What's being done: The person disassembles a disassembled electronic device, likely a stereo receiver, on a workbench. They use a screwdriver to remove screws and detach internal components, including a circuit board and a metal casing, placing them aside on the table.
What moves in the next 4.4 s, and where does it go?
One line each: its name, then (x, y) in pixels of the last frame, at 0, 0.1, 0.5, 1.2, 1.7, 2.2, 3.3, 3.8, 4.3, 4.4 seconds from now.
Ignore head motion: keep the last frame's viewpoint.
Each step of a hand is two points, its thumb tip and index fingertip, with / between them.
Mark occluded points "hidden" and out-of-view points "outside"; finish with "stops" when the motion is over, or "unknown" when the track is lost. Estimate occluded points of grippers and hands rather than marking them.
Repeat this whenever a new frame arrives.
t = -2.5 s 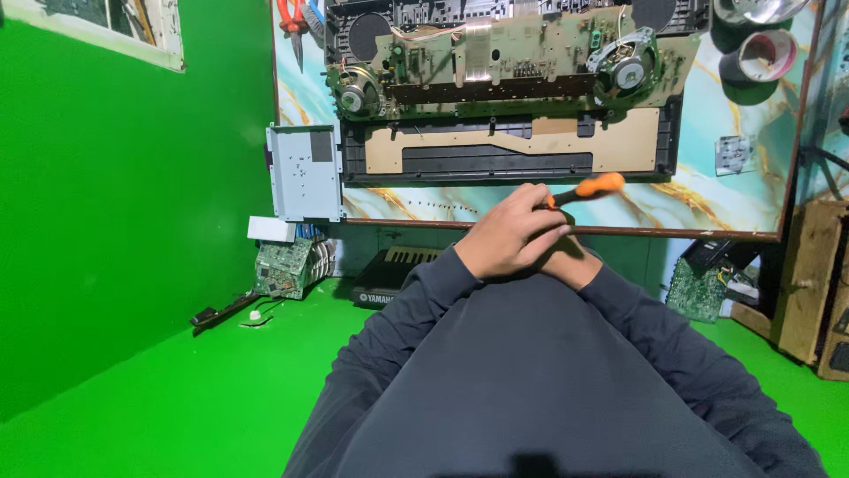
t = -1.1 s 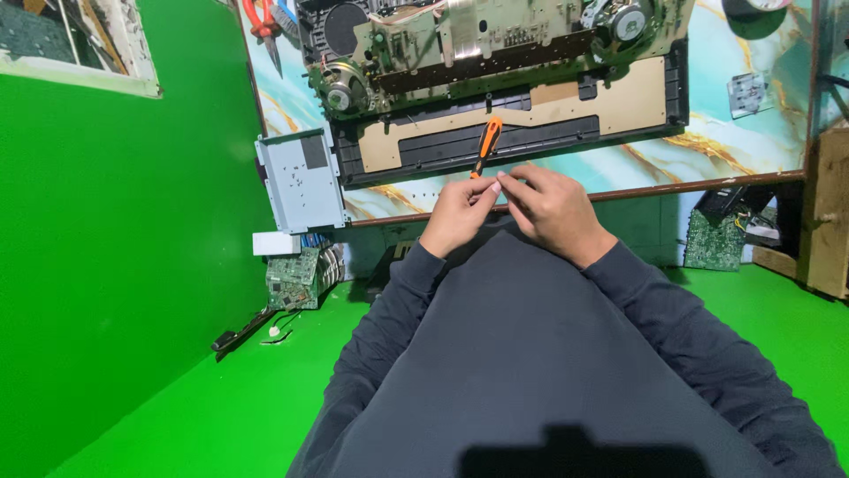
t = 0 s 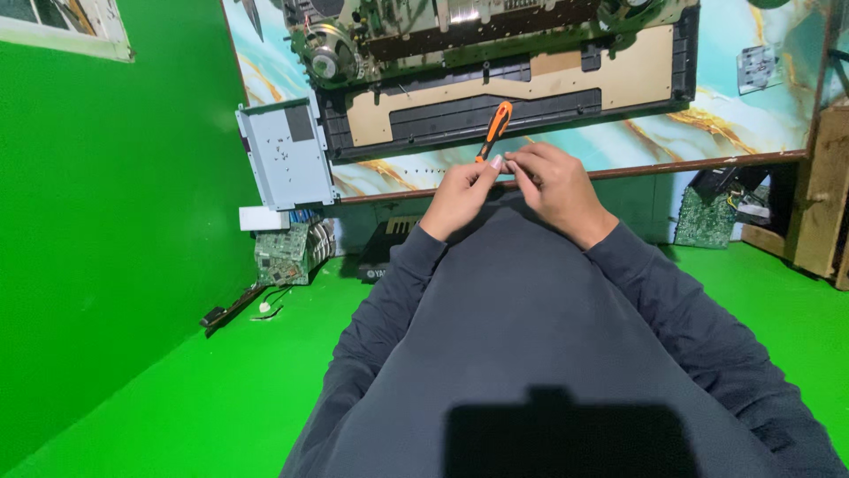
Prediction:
orange and black screwdriver: (490, 141) (483, 137) (482, 157) (470, 158) stops
left hand: (497, 163)/(507, 173) (496, 166)/(501, 176) (483, 175)/(474, 137) (470, 168)/(472, 161) (470, 165)/(470, 158) (467, 166)/(468, 158) (466, 165)/(466, 154) (466, 164)/(467, 155) (466, 164)/(468, 160) (471, 166)/(468, 166)
right hand: (514, 167)/(510, 155) (513, 168)/(509, 156) (510, 171)/(504, 157) (499, 179)/(497, 168) (499, 179)/(493, 167) (502, 176)/(496, 165) (497, 181)/(501, 173) stops

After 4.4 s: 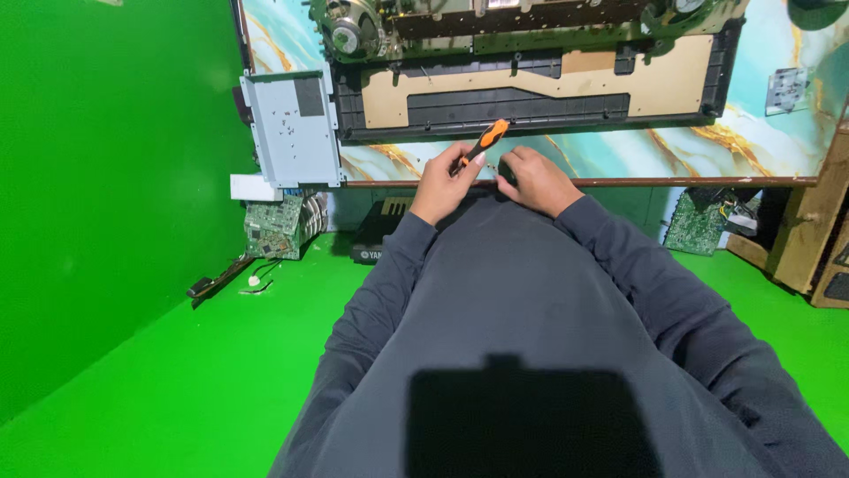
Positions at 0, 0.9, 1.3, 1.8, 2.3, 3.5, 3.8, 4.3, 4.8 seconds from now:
orange and black screwdriver: (479, 146) (461, 56) (473, 36) outside outside (496, 25) (496, 43) (506, 53) (507, 58)
long narrow circuit board: (517, 21) (517, 21) (517, 28) (505, 11) outside outside stops
smaller tan and green circuit board: hidden outside outside outside outside (417, 1) (413, 17) stops
left hand: (482, 159)/(478, 158) (454, 71)/(456, 22) (461, 59)/(464, 13) (457, 6)/outside outside (493, 40)/(496, 8) (490, 65)/(492, 24) (497, 67)/(499, 38) (499, 69)/(500, 46)
right hand: (500, 180)/(506, 165) (579, 27)/outside (558, 20)/(564, 5) (533, 44)/(527, 2) outside (598, 21)/(593, 37) (575, 49)/(576, 43) (584, 49)/(571, 56) (578, 57)/(571, 65)

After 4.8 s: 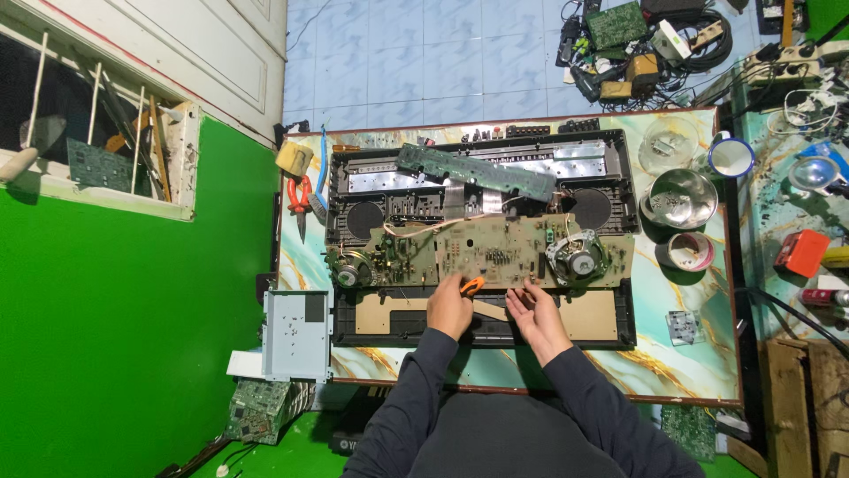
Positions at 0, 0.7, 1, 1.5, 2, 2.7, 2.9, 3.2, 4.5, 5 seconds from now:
orange and black screwdriver: (468, 288) (467, 296) (485, 289) (546, 275) (551, 270) (564, 238) (565, 229) (554, 240) (432, 312) (345, 303)
round speaker with metal frame: (578, 260) (578, 260) (578, 260) (569, 260) (566, 263) (595, 229) (597, 218) (593, 205) stops
left hand: (461, 296)/(463, 280) (458, 301)/(463, 279) (479, 293)/(480, 278) (541, 288)/(530, 245) (551, 290)/(541, 252) (582, 234)/(566, 218) (579, 226)/(566, 219) (574, 231)/(571, 233) (452, 308)/(448, 315) (343, 315)/(334, 286)
right hand: (529, 283)/(525, 287) (536, 282)/(526, 282) (529, 292)/(521, 303) (563, 286)/(604, 250) (569, 293)/(591, 256) (622, 221)/(622, 215) (621, 202)/(620, 198) (619, 194)/(619, 192) (461, 306)/(457, 306) (372, 303)/(385, 279)

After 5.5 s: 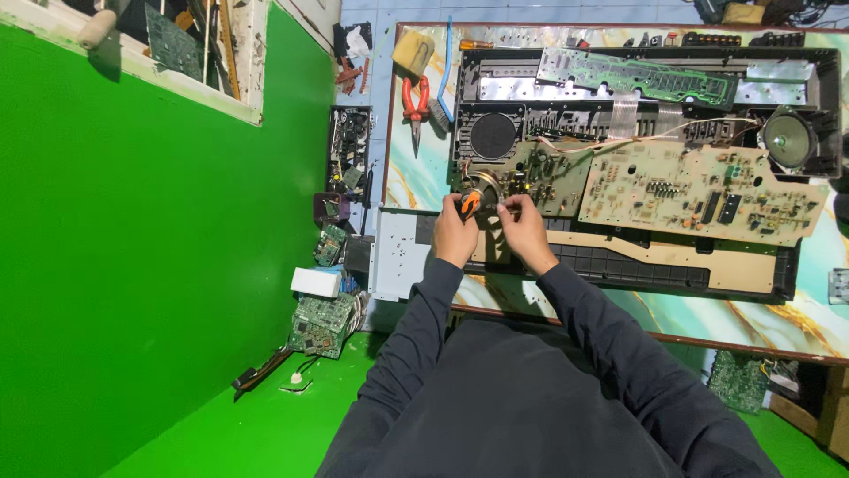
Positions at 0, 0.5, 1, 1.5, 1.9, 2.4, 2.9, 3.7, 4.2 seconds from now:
orange and black screwdriver: (467, 207) (449, 195) (460, 194) (496, 202) (572, 221) (551, 230) (559, 234) (540, 174) (547, 141)
large tan and green circuit board: (696, 194) (696, 194) (696, 194) (696, 194) (696, 194) (682, 198) (731, 194) (807, 165) outside
smaller tan and green circuit board: (537, 179) (537, 179) (537, 179) (537, 179) (537, 179) (495, 181) (521, 184) (522, 162) (515, 145)
round speaker with metal frame: (480, 194) (480, 166) (487, 134) (511, 125) stops
left hand: (468, 215)/(458, 199) (461, 186)/(453, 171) (468, 189)/(464, 163) (512, 198)/(511, 193) (591, 222)/(593, 227) (564, 224)/(564, 229) (577, 222)/(584, 226) (557, 161)/(567, 186) (570, 133)/(568, 153)
right hand: (500, 208)/(509, 204) (508, 162)/(496, 158) (508, 123)/(510, 117) (532, 181)/(526, 188) (641, 225)/(622, 236) (663, 240)/(645, 236) (707, 215)/(693, 222) (732, 170)/(726, 172) (682, 151)/(706, 103)

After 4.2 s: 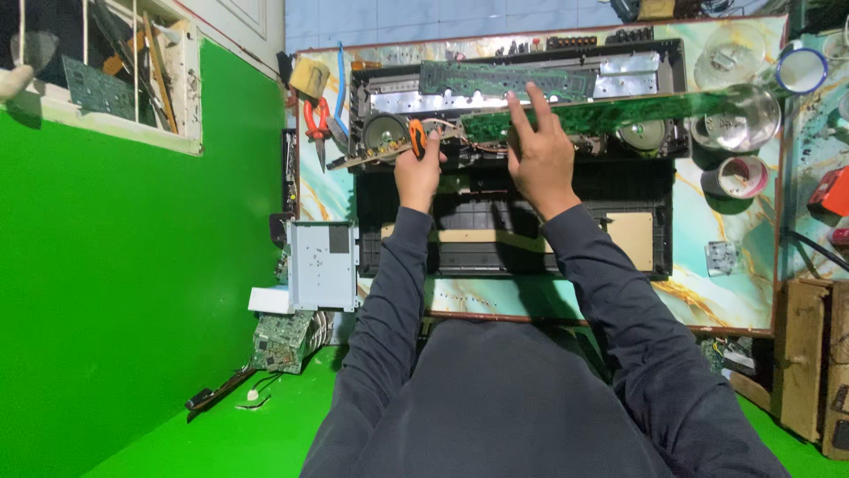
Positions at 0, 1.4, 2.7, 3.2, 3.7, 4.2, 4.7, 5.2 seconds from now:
orange and black screwdriver: (418, 143) (433, 118) (552, 237) (621, 273) (637, 315) (563, 302) (545, 301) (517, 300)
large tan and green circuit board: (610, 112) (556, 93) stops
smaller tan and green circuit board: (387, 150) (395, 90) (401, 86) stops
tiny dark screw: hidden hidden hidden hidden hidden hidden (431, 245) (412, 249)
left hand: (434, 134)/(442, 152) (440, 119)/(437, 110) (541, 257)/(551, 229) (540, 303)/(558, 278) (504, 297)/(517, 279) (431, 271)/(437, 255) (393, 238)/(396, 232) (406, 247)/(412, 244)
right hand: (513, 140)/(510, 96) (483, 118)/(488, 95) (552, 247)/(554, 225) (594, 280)/(591, 270) (554, 296)/(543, 289) (464, 276)/(461, 267) (445, 254)/(444, 249) (422, 253)/(423, 247)

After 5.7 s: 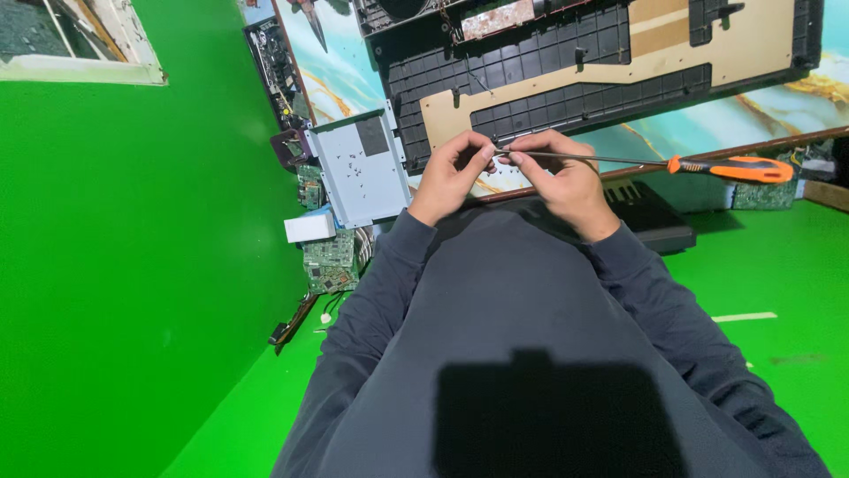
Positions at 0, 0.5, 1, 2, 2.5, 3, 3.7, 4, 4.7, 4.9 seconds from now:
orange and black screwdriver: (673, 165) (710, 178) (732, 188) (584, 53) (579, 67) (533, 60) (502, 44) (506, 54) (498, 24) (499, 23)
tiny dark screw: (497, 151) (528, 162) (549, 162) (483, 43) (480, 41) (477, 39) hidden hidden hidden hidden
left hand: (489, 151)/(492, 152) (518, 161)/(519, 160) (539, 161)/(541, 157) (484, 51)/(472, 31) (483, 49)/(473, 28) (479, 57)/(472, 29) (500, 48)/(521, 2) (503, 58)/(521, 19) (486, 48)/(499, 4) (486, 37)/(492, 9)
right hand: (517, 156)/(514, 147) (547, 168)/(545, 156) (570, 169)/(566, 155) (492, 43)/(493, 32) (492, 50)/(494, 38) (485, 44)/(491, 41) (503, 55)/(496, 31) (546, 14)/outside (495, 26)/outside (496, 28)/outside

